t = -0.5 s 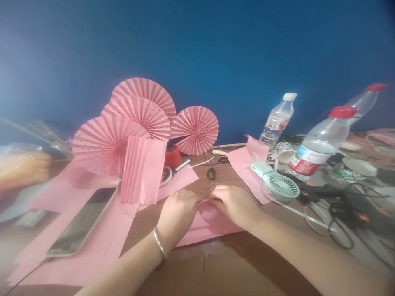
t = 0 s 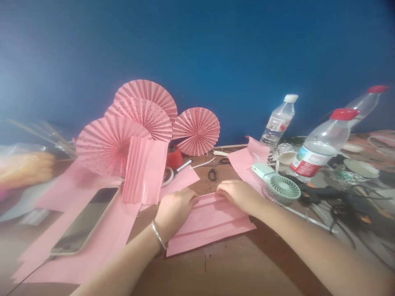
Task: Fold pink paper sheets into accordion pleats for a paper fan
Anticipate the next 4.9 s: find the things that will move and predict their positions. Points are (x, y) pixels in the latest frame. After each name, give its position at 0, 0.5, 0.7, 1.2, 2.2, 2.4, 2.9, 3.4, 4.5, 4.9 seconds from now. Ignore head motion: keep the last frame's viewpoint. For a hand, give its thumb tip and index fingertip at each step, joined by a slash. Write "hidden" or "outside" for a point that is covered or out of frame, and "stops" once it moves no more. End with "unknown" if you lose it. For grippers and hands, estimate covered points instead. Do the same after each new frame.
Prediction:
pink paper sheet: (209, 221) (210, 208) (211, 205) (213, 203) (211, 204) (211, 206) (212, 217) (211, 219) (212, 228) (212, 224)
left hand: (196, 198)/(196, 201) (189, 191)/(190, 194) (186, 188)/(188, 189) (183, 188)/(184, 188) (186, 194)/(193, 192) (188, 195)/(197, 194) (190, 202)/(198, 201) (196, 202)/(198, 206) (195, 206)/(199, 207) (191, 203)/(200, 198)
right hand: (220, 192)/(221, 198) (227, 185)/(225, 191) (228, 183)/(225, 189) (230, 181)/(226, 186) (235, 181)/(231, 183) (230, 184)/(223, 188) (218, 195)/(215, 198) (213, 197)/(212, 198) (217, 196)/(216, 201) (214, 199)/(208, 193)

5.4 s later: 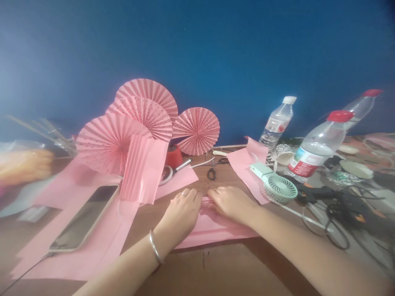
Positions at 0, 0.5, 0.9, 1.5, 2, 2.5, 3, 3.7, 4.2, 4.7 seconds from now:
pink paper sheet: (210, 224) (210, 221) (212, 225) (206, 215) (206, 211) (212, 231) (218, 218) (217, 205) (210, 211) (207, 210)
left hand: (193, 206)/(199, 204) (194, 205)/(199, 208) (196, 202)/(196, 208) (189, 198)/(190, 203) (188, 195)/(190, 199) (196, 207)/(197, 211) (194, 200)/(195, 204) (185, 187)/(186, 196) (191, 196)/(194, 199) (191, 195)/(193, 197)
right hand: (206, 206)/(215, 201) (210, 203)/(214, 204) (218, 196)/(219, 202) (224, 186)/(224, 192) (227, 183)/(225, 184) (216, 203)/(217, 207) (223, 197)/(228, 203) (232, 184)/(235, 192) (230, 186)/(236, 194) (217, 191)/(211, 188)

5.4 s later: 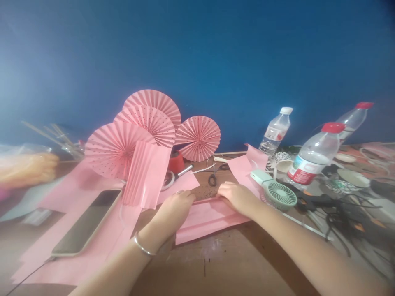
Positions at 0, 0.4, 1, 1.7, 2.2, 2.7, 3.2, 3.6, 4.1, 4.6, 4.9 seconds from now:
left hand: (185, 203)/(192, 204) (177, 201)/(184, 202) (188, 206)/(194, 210) (192, 204)/(196, 208) (190, 202)/(194, 205) (211, 231)/(202, 201) (211, 228)/(204, 203) (208, 227)/(203, 201) (204, 221)/(203, 200) (203, 219)/(204, 202) (201, 211)/(205, 201)
right hand: (221, 195)/(219, 200) (222, 194)/(218, 198) (218, 200)/(219, 202) (213, 201)/(211, 203) (212, 201)/(211, 203) (214, 198)/(214, 205) (215, 199)/(214, 205) (215, 199)/(214, 205) (232, 198)/(230, 200) (237, 185)/(232, 189) (218, 197)/(217, 202)

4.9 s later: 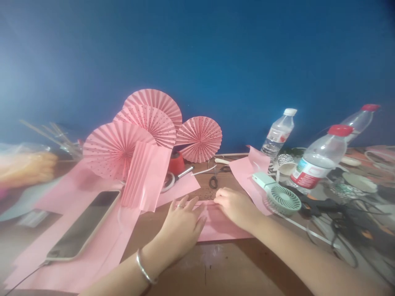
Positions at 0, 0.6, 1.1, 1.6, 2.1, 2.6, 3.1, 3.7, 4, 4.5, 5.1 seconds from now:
pink paper sheet: (210, 221) (208, 229) (208, 231) (211, 240) (211, 239) (211, 239) (212, 243) (204, 222) (205, 223) (211, 237) (207, 224)
left hand: (202, 215)/(206, 204) (196, 208)/(198, 208) (191, 211)/(197, 213) (202, 217)/(199, 217) (196, 218)/(196, 220) (195, 215)/(199, 219) (203, 217)/(202, 224) (194, 203)/(191, 212) (194, 204)/(192, 211) (202, 212)/(195, 223) (195, 204)/(193, 213)
right hand: (219, 200)/(218, 206) (213, 207)/(210, 204) (214, 206)/(212, 207) (209, 218)/(213, 206) (214, 217)/(214, 214) (217, 208)/(217, 214) (213, 214)/(215, 220) (224, 196)/(223, 199) (226, 194)/(224, 200) (216, 215)/(220, 218) (226, 193)/(227, 199)

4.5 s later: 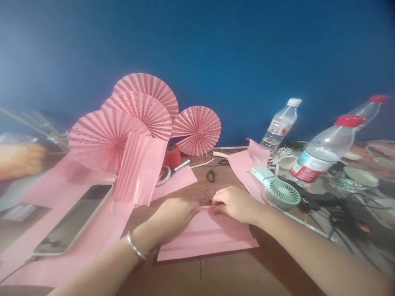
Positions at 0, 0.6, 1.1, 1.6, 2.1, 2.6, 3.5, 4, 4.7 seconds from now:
pink paper sheet: (207, 232) (202, 219) (198, 223) (195, 221) (191, 225) (190, 228) (190, 232) (192, 236) (202, 218)
left hand: (197, 207)/(191, 218) (190, 198)/(188, 207) (188, 200)/(186, 210) (189, 202)/(191, 207) (189, 205)/(189, 214) (197, 200)/(203, 202) (194, 205)/(204, 208) (195, 206)/(204, 209) (192, 201)/(197, 203)
right hand: (212, 210)/(217, 213) (223, 188)/(223, 194) (221, 183)/(222, 189) (214, 188)/(215, 184) (210, 198)/(211, 188) (209, 198)/(208, 192) (210, 196)/(212, 203) (214, 197)/(213, 202) (224, 182)/(224, 187)

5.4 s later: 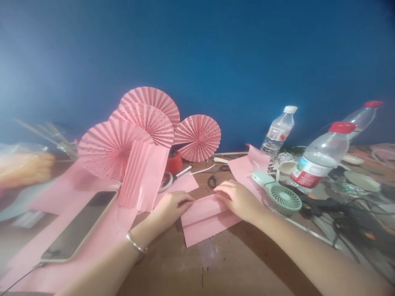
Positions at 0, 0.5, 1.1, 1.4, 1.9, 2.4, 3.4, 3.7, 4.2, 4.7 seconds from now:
pink paper sheet: (209, 216) (219, 211) (206, 220) (206, 222) stops
left hand: (191, 202)/(196, 204) (180, 192)/(185, 191) (188, 205)/(191, 207) (191, 209)/(193, 212) (187, 213)/(189, 220) (193, 215)/(194, 215) unknown
right hand: (219, 193)/(217, 194) (219, 194)/(221, 198) (211, 207)/(210, 205) (211, 208)/(209, 207) (211, 210)/(212, 213) (209, 213)/(211, 211) (212, 210)/(212, 212) (214, 219)/(211, 213) (212, 214)/(213, 215) (213, 211)/(217, 217)

